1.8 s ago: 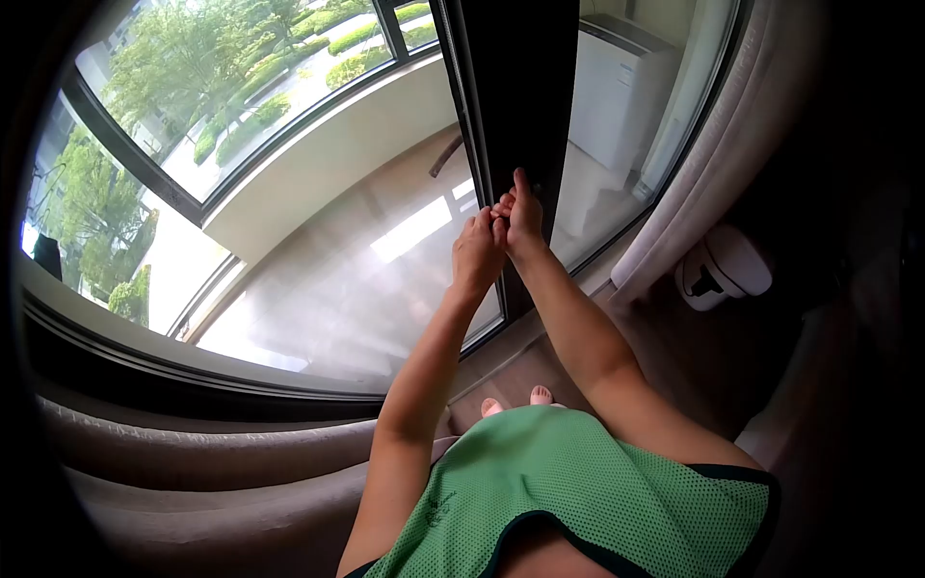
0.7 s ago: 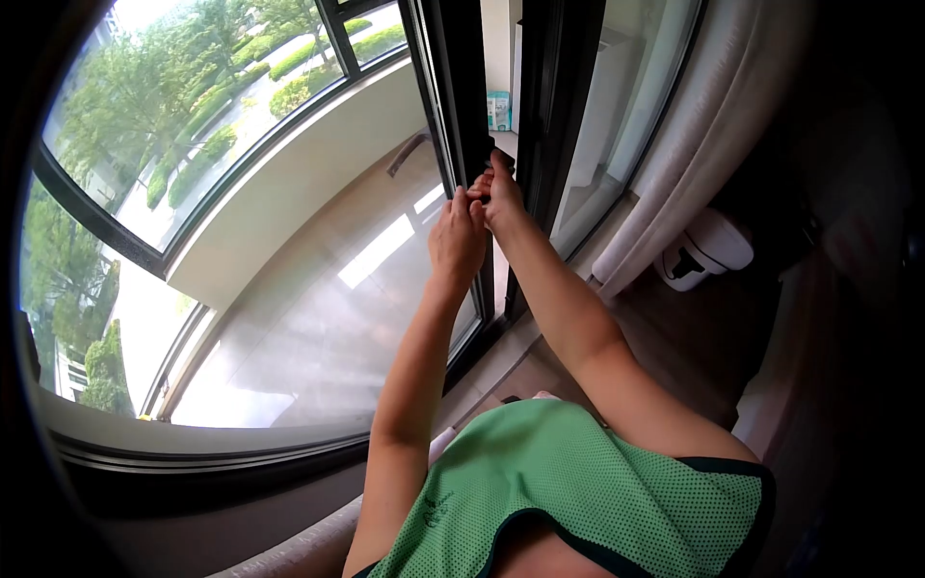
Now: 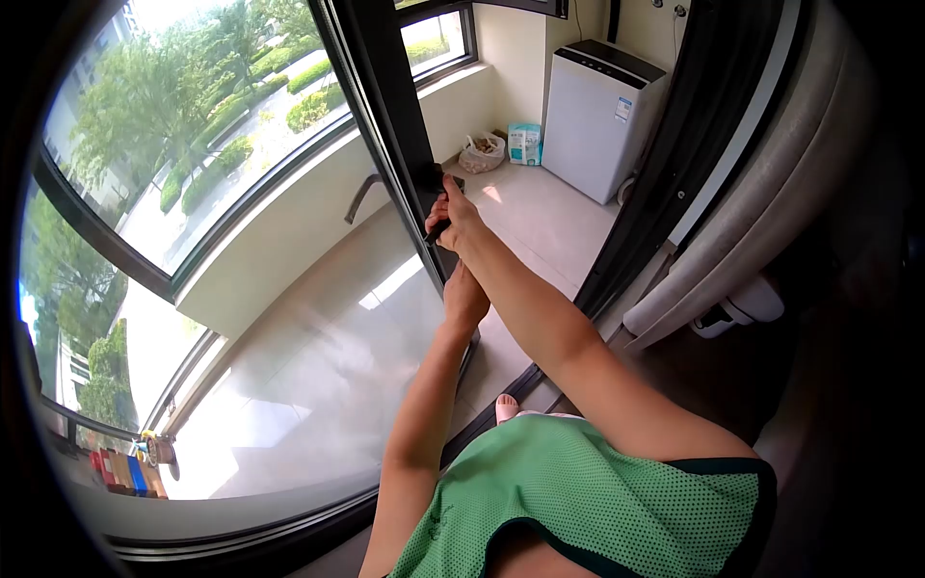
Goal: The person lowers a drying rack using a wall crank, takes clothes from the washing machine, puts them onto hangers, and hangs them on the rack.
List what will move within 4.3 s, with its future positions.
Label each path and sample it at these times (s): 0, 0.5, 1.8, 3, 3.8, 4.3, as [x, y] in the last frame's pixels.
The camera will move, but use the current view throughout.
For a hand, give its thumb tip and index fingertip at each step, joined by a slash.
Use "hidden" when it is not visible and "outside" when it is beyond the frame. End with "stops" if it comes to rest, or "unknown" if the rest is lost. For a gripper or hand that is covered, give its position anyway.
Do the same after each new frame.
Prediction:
black-framed glass door: [267, 275] [208, 286] hidden hidden hidden hidden
black washing machine lid: [617, 58] [617, 58] [617, 58] [614, 37] [620, 17] [626, 24]
left hand: [491, 272]/[480, 255] [422, 190]/[406, 179] [551, 70]/[553, 75] [598, 48]/[596, 45] [597, 27]/[594, 18] [597, 34]/[592, 26]
right hand: [448, 172]/[446, 199] [336, 152]/[338, 163] [564, 63]/[560, 65] [605, 54]/[609, 57] [620, 32]/[623, 33] [627, 45]/[627, 41]

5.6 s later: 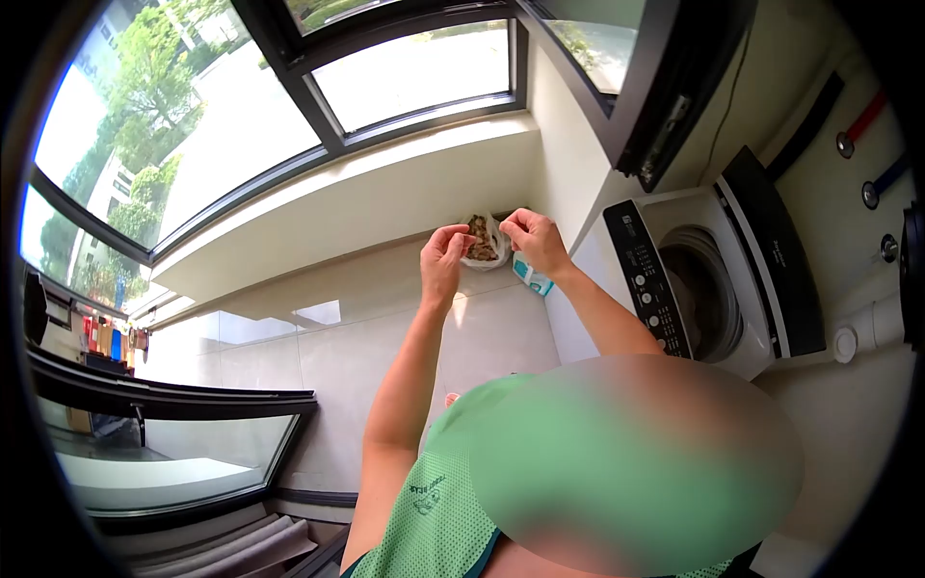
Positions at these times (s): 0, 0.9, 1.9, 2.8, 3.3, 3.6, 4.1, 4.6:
black-framed glass door: [173, 441] [173, 441] [127, 457] [156, 537] [175, 559] [168, 560] outside outside
left hand: [462, 234]/[469, 229] [172, 402]/[164, 404] [169, 399]/[159, 404] [200, 519]/[199, 530] [220, 544]/[218, 554] [221, 546]/[221, 549] [145, 439]/[146, 443] [113, 386]/[110, 390]
right hand: [504, 226]/[507, 234] [116, 380]/[121, 363] [107, 416]/[108, 416] [167, 560]/[151, 552] outside outside [131, 457]/[136, 458] [109, 387]/[110, 387]

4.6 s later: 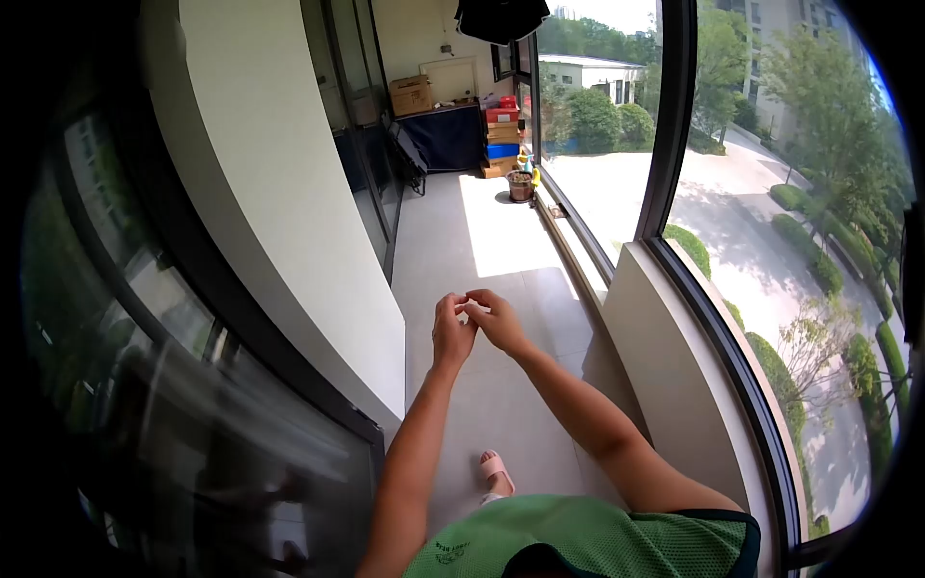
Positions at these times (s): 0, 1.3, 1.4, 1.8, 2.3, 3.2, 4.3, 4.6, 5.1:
left hand: [475, 312]/[462, 299] [439, 137]/[438, 140] [438, 134]/[437, 136] [442, 120]/[439, 121] [435, 99]/[437, 101] [484, 72]/[484, 67] [513, 72]/[515, 67] [512, 75]/[515, 70] [479, 65]/[478, 61]
right hand: [468, 307]/[469, 297] [442, 137]/[440, 141] [448, 132]/[446, 135] [465, 114]/[464, 116] [450, 93]/[450, 96] [490, 60]/[495, 57] [518, 59]/[520, 52] [525, 58]/[529, 53] [494, 59]/[497, 55]

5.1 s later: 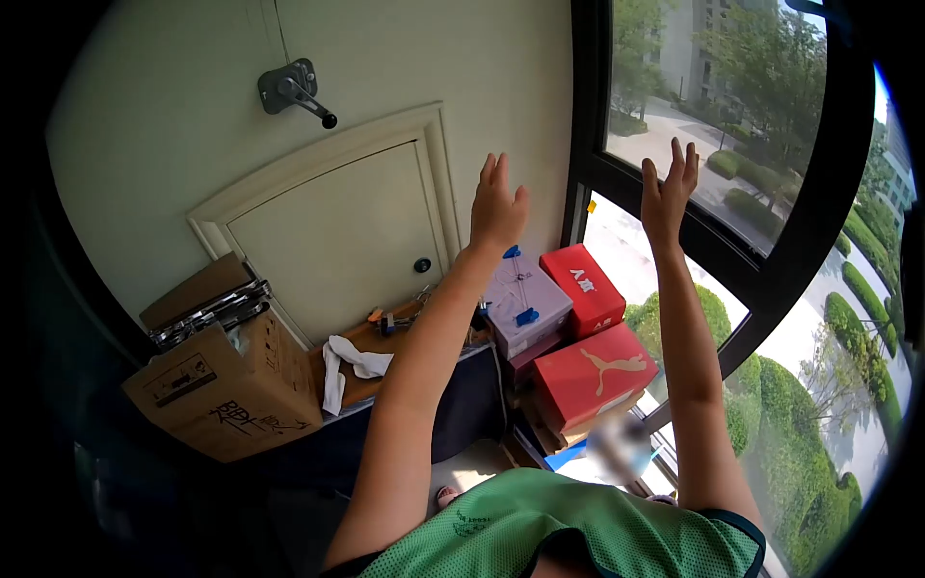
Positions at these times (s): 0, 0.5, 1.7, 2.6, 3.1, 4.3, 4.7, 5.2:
gray crank handle: [309, 103] [306, 103] [269, 59] [258, 61] [272, 121] [285, 73] [212, 113] [262, 60]
left hand: [524, 188]/[502, 157] [277, 122]/[260, 96] [235, 115]/[225, 96] [229, 112]/[226, 103] [206, 127]/[218, 122] [240, 147]/[246, 130] [232, 149]/[234, 130] [238, 141]/[240, 121]
right hand: [645, 163]/[674, 142] [324, 102]/[328, 113] [274, 31]/[285, 25] [267, 34]/[276, 27] [306, 138]/[312, 127] [338, 56]/[346, 49] [227, 124]/[230, 113] [298, 28]/[309, 21]

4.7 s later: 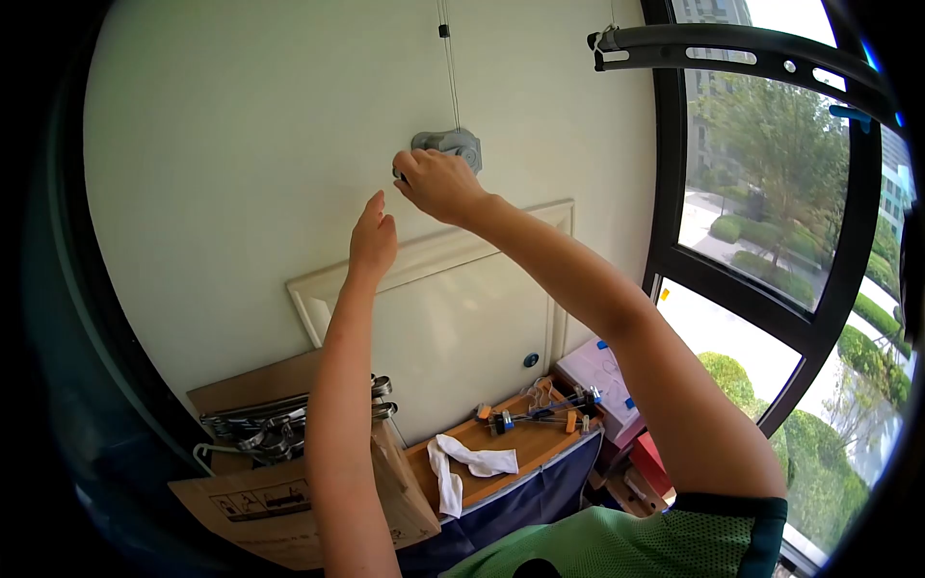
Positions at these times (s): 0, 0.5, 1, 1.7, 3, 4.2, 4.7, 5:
gray crank handle: [419, 162] [479, 119] [467, 193] [422, 139] [611, 272] stops
black drying rack rail: [759, 55] [773, 86] [788, 116] [787, 148] hidden hidden hidden hidden
left hand: [383, 216]/[380, 193] [402, 208]/[397, 184] [401, 218]/[395, 194] [403, 197]/[393, 186] [867, 436]/[860, 440] unknown
right hand: [402, 182]/[409, 169] [491, 96]/[498, 91] [465, 236]/[471, 225] [419, 128]/[418, 117] [870, 450]/[870, 445] unknown

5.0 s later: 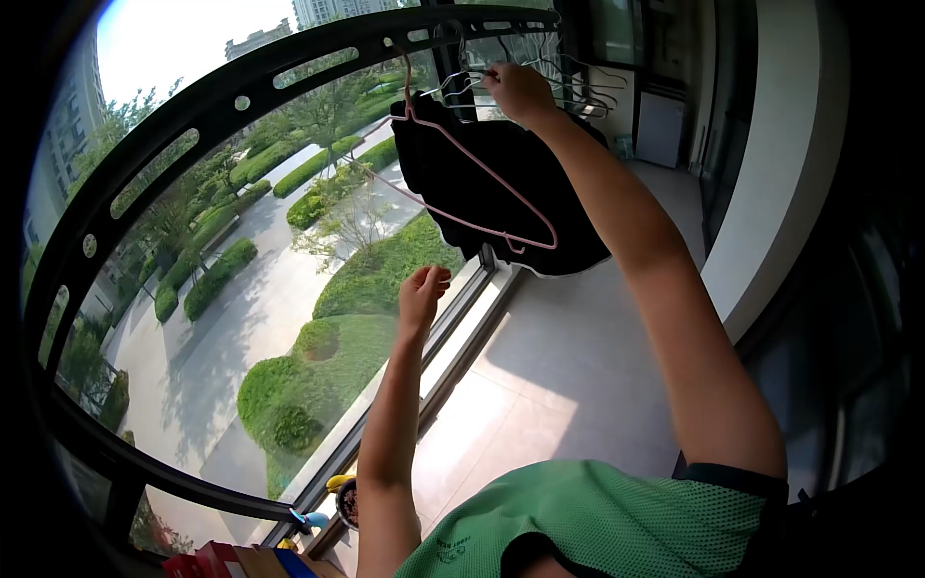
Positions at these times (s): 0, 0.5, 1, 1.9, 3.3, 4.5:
silver metal hanger: [491, 101] [590, 139] [589, 274] [446, 331] outside hidden
black garment with white trim: [499, 191] [576, 226] [591, 331] [453, 380] outside hidden
left hand: [435, 267]/[446, 271] [504, 289]/[505, 293] [537, 272]/[508, 255] [354, 382]/[352, 369] outside unknown
right hand: [485, 80]/[491, 84] [598, 126]/[616, 139] [604, 280]/[622, 301] [483, 326]/[490, 335] outside unknown

